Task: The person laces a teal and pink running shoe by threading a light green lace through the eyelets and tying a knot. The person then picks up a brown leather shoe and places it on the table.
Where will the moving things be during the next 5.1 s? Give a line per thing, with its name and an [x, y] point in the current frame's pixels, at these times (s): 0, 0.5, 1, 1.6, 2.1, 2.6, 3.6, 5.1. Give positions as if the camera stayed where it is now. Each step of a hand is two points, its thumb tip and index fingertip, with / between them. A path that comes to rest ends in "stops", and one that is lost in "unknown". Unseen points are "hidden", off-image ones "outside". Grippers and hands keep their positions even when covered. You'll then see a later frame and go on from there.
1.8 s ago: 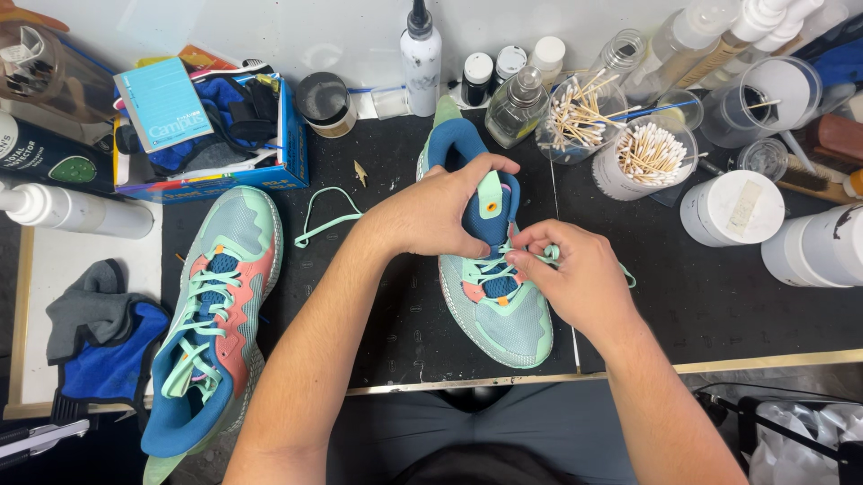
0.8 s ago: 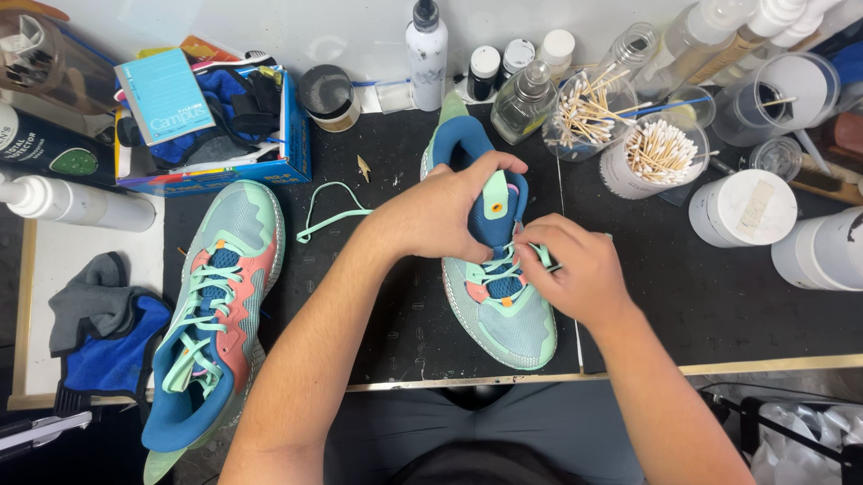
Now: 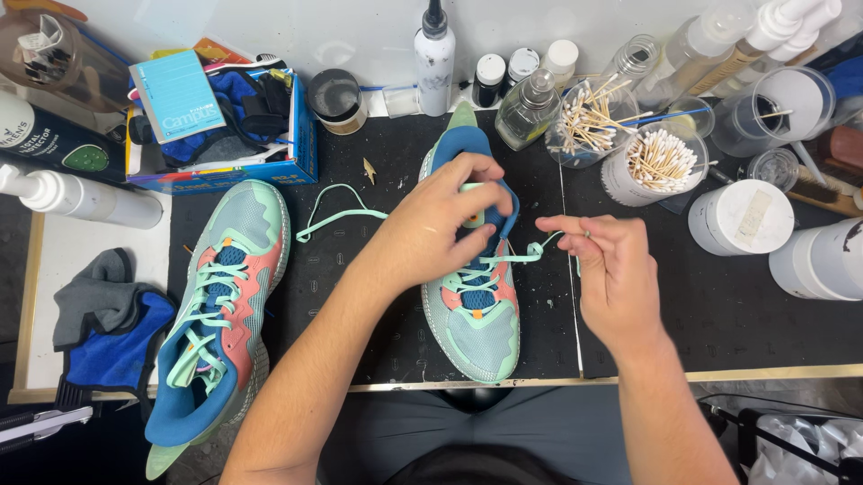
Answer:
light green shoelace: [510, 257] [499, 260] [496, 254] [452, 241] [473, 248] [486, 261] [478, 264] [482, 272]
left hand: [491, 235]/[497, 211] [487, 254]/[486, 239] [489, 252]/[488, 240] [214, 157]/[228, 162] [423, 238]/[415, 211] [472, 219]/[461, 207] [411, 140]/[416, 149] [489, 256]/[487, 243]
right hand: [574, 239]/[584, 227] [516, 253]/[516, 242] [506, 249]/[520, 228] [516, 225]/[503, 221] [506, 224]/[496, 223] [513, 235]/[495, 210] [507, 250]/[510, 236] [506, 259]/[505, 249]

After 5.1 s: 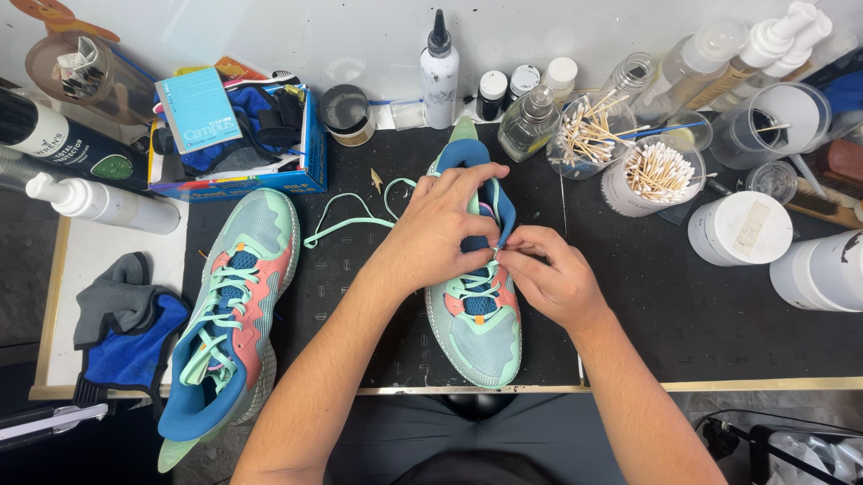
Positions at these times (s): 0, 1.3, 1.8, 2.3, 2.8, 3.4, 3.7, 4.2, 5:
teal and pink running shoe: [475, 273] [468, 272] [466, 273] [469, 273] [460, 268] [464, 262] [476, 251] [471, 253] [464, 262]
light green shoelace: [481, 276] [480, 268] [476, 270] [484, 266] [472, 266] [467, 268] [478, 256] [447, 264] [473, 259]
left hand: [488, 260]/[486, 247] [482, 261]/[484, 238] [484, 254]/[484, 244] [486, 253]/[478, 244] [489, 219]/[479, 226] [511, 191]/[496, 185] [507, 171]/[487, 177] [518, 207]/[504, 203] [366, 273]/[359, 275]
right hand: [505, 264]/[503, 254] [512, 268]/[508, 268] [505, 269]/[494, 254] [500, 253]/[509, 254] [496, 258]/[500, 253] [451, 334]/[505, 241] [480, 324]/[518, 231] [469, 270]/[466, 257] [666, 228]/[615, 228]

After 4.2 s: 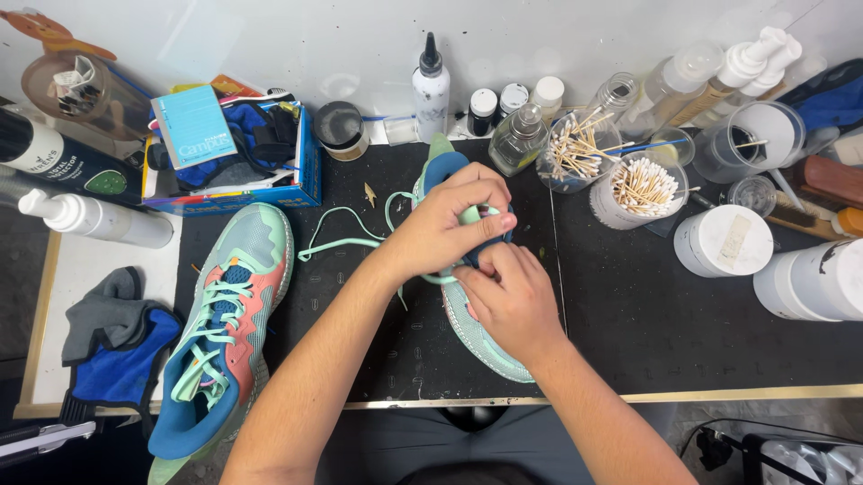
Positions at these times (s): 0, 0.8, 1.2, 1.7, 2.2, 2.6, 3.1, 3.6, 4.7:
teal and pink running shoe: [465, 267] [459, 276] [459, 276] [453, 277] [467, 283] [464, 280] [471, 283] [467, 281] [479, 281]
light green shoelace: [442, 278] [467, 272] [468, 269] [429, 261] [460, 284] [457, 282] [462, 290] [456, 288] [494, 263]
left hand: [512, 223]/[498, 218] [362, 286]/[355, 288] [341, 301]/[339, 298] [174, 285]/[195, 298] [313, 317]/[309, 304] [351, 324]/[371, 299] [369, 280]/[365, 275] [444, 269]/[424, 247] [457, 241]/[469, 241]
right hand: [464, 283]/[461, 271] [655, 243]/[606, 243] [780, 235]/[772, 210] [463, 279]/[465, 253] [491, 283]/[493, 269] [468, 285]/[472, 264] [482, 272]/[480, 259] [474, 268]/[468, 252] [848, 244]/[832, 238]

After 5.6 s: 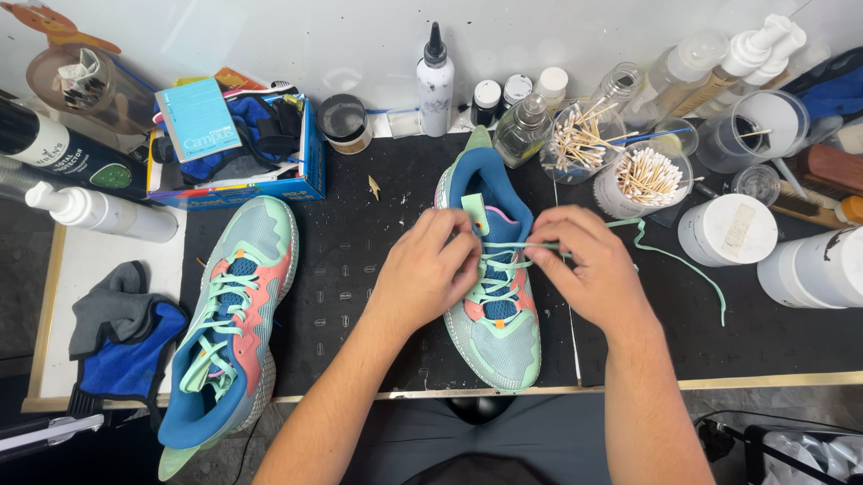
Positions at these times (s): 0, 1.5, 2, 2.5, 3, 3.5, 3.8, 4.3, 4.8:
light green shoelace: [502, 256] [514, 250] [515, 244] [510, 247] [506, 248] [504, 256] [531, 243] [489, 262] [501, 272]
left hand: [470, 261]/[470, 251] [495, 261]/[488, 249] [502, 262]/[503, 249] [484, 256]/[489, 236] [501, 220]/[494, 198] [522, 233]/[507, 217] [526, 250]/[525, 230] [286, 191]/[259, 181] [454, 268]/[469, 211]
right hand: [529, 254]/[536, 243] [533, 232]/[536, 228] [527, 235]/[536, 233] [548, 237]/[551, 238] [552, 236]/[557, 235] [542, 233]/[552, 233] [583, 241]/[613, 231] [725, 302]/[737, 306] [665, 266]/[664, 264]

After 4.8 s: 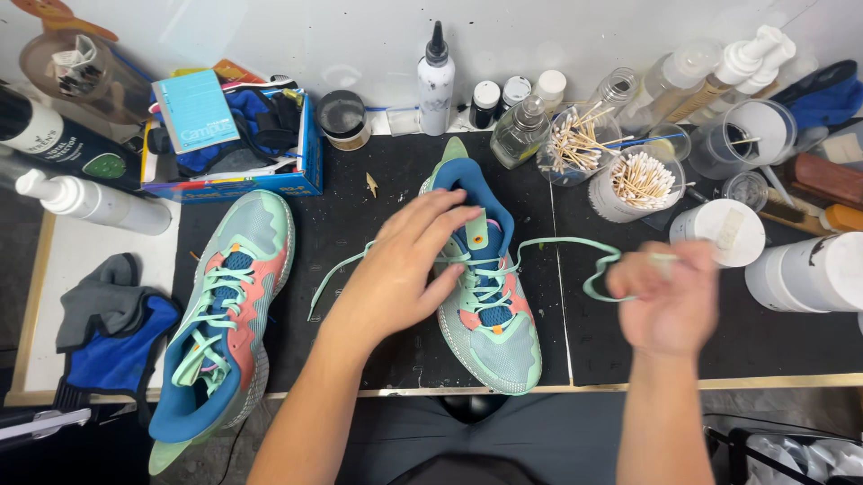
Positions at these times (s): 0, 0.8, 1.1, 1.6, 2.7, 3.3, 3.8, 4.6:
light green shoelace: [496, 272] [496, 274] [511, 276] [507, 284] [503, 269] [484, 259] [498, 281] [489, 273]
left hand: [450, 268]/[466, 211] [487, 233]/[499, 205] [489, 251]/[504, 226] [499, 259]/[504, 240] [483, 229]/[481, 222] [133, 146]/[138, 155] [497, 262]/[486, 241] [493, 206]/[478, 204]
right hand: [657, 268]/[656, 266] [565, 259]/[548, 255] [552, 261]/[554, 246] [527, 265]/[526, 254] [526, 237]/[513, 230] [522, 231]/[516, 231] [516, 236]/[510, 232] [518, 266]/[523, 258]

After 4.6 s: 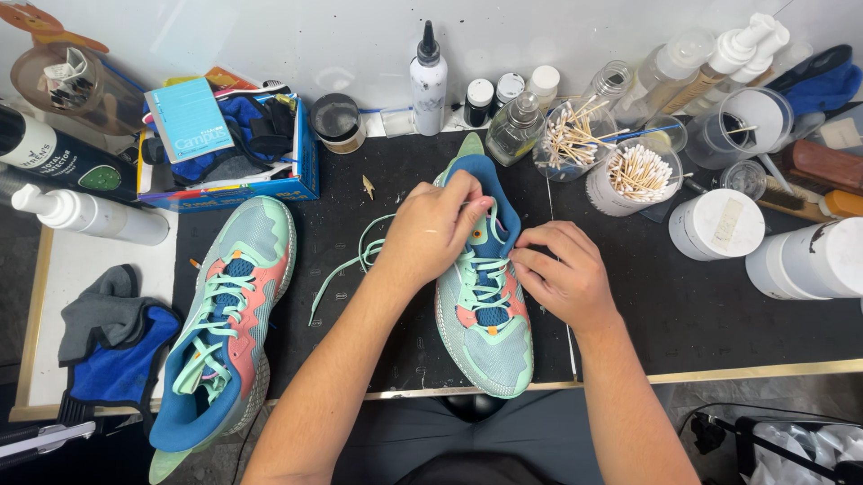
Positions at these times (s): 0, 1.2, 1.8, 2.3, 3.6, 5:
teal and pink running shoe: [483, 276] [476, 271] [475, 270] [479, 269] [448, 293] [441, 293]
light green shoelace: [485, 269] [480, 275] [483, 266] [484, 265] [460, 280] [451, 223]
left hand: [487, 202]/[472, 200] [506, 247]/[473, 217] [482, 248]/[471, 235] [465, 244]/[455, 236] [475, 203]/[463, 199] [432, 160]/[437, 155]
right hand: [514, 262]/[519, 253] [469, 355]/[524, 274] [494, 353]/[531, 248] [514, 354]/[538, 251] [482, 226]/[489, 209] [455, 238]/[448, 211]

